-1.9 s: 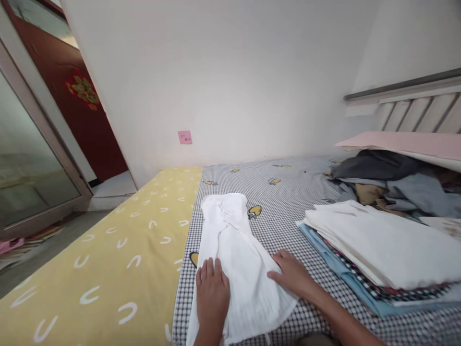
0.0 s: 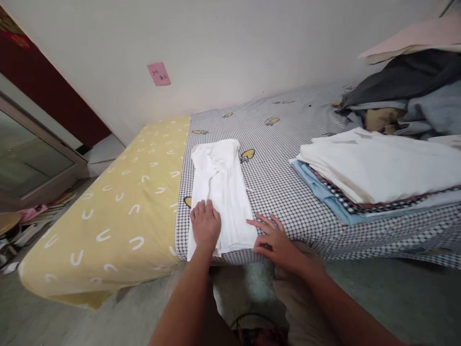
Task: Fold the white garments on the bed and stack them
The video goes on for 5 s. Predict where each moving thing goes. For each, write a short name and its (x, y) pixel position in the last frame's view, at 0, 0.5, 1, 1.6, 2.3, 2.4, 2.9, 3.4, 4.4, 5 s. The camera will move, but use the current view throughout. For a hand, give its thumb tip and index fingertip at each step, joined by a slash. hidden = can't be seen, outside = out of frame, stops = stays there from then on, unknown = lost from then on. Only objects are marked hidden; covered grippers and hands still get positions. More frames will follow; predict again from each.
right hand: (252, 246)/(255, 250) (257, 250)/(241, 232) (260, 238)/(251, 243) (260, 240)/(240, 230) (259, 240)/(241, 232) (259, 240)/(241, 233) (252, 239)/(241, 226) (254, 239)/(238, 226) (256, 241)/(236, 226) (257, 242)/(236, 226)

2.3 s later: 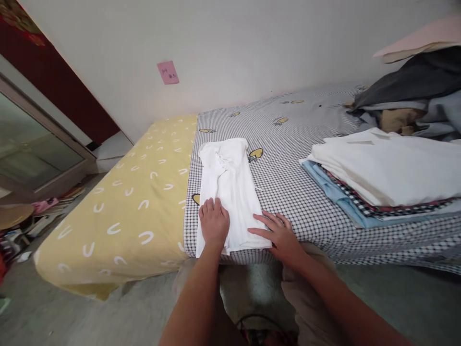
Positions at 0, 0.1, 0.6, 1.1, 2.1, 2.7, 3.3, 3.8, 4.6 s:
left hand: (220, 208)/(217, 199) (220, 208)/(217, 199) (219, 208)/(217, 199) (218, 207)/(216, 198) (216, 207)/(214, 198) (216, 207)/(214, 198) (216, 208)/(215, 199) (216, 208)/(215, 199) (218, 218)/(218, 206)

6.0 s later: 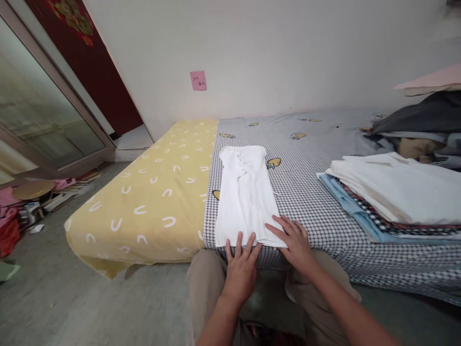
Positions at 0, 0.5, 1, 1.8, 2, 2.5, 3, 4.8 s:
white top with tie strings: (246, 195) (247, 195) (246, 194) (248, 195) (245, 195) (247, 193) (247, 193) (266, 242)
left hand: (254, 262)/(261, 244) (252, 262)/(262, 244) (251, 263)/(261, 244) (234, 259)/(248, 253) (204, 238)/(214, 223) (204, 234)/(217, 220) (210, 233)/(217, 215) (251, 287)/(238, 302)
right hand: (281, 239)/(265, 224) (279, 238)/(266, 225) (280, 238)/(266, 225) (281, 240)/(266, 224) (282, 240)/(265, 224) (282, 240)/(266, 223) (281, 241)/(265, 222) (318, 276)/(310, 285)

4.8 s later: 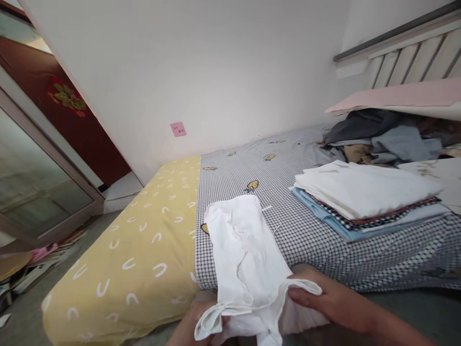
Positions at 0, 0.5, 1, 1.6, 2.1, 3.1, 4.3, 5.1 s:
white top with tie strings: (247, 269) (248, 253) (245, 248) (245, 241) (245, 238) (243, 241) (239, 238) (245, 244)
left hand: (236, 319)/(230, 344) (224, 268)/(231, 272) unknown
right hand: (290, 292)/(295, 305) (276, 261)/(269, 269) (253, 235)/(253, 236) (253, 222)/(246, 225) (239, 202)/(237, 199) (247, 216)/(243, 207) (210, 200)/(209, 195) (252, 214)/(248, 208)

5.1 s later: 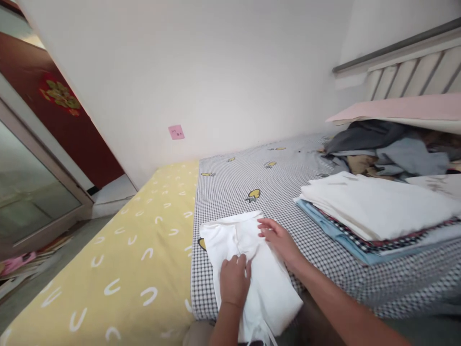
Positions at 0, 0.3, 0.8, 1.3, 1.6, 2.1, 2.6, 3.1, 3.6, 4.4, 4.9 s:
white top with tie strings: (249, 264) (249, 269) (248, 258) (241, 252) (240, 251) (242, 249) (243, 250) (240, 251) stops
left hand: (244, 260)/(245, 262) (243, 272)/(241, 258) (227, 230)/(223, 221) (201, 213)/(202, 207) (239, 243)/(243, 232) (242, 239)/(244, 230) (243, 241)/(244, 230) (242, 244)/(244, 231) (218, 240)/(217, 230) (195, 281)/(203, 272) (212, 297)/(215, 292)
right hand: (257, 231)/(252, 222) (267, 269)/(262, 258) (259, 214)/(255, 218) (256, 211)/(254, 200) (278, 231)/(270, 246) (274, 275)/(272, 263) (291, 260)/(287, 248) (246, 240)/(243, 231) (246, 241)/(244, 230) (248, 241)/(247, 231) (249, 240)/(248, 232)

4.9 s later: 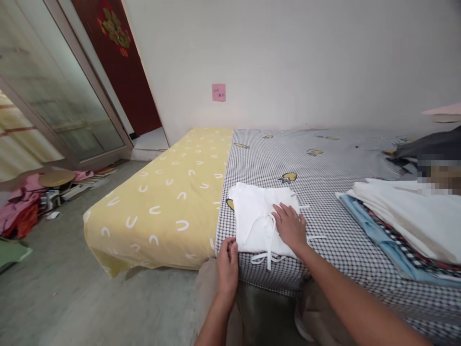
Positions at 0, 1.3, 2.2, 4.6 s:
white top with tie strings: (263, 219) (264, 218) (261, 217) (289, 214)
left hand: (233, 243)/(235, 241) (247, 242)/(245, 251) (240, 238)/(243, 254) (231, 235)/(235, 234)
right hand: (275, 213)/(274, 206) (274, 212)/(273, 205) (277, 208)/(275, 195) (304, 230)/(296, 224)

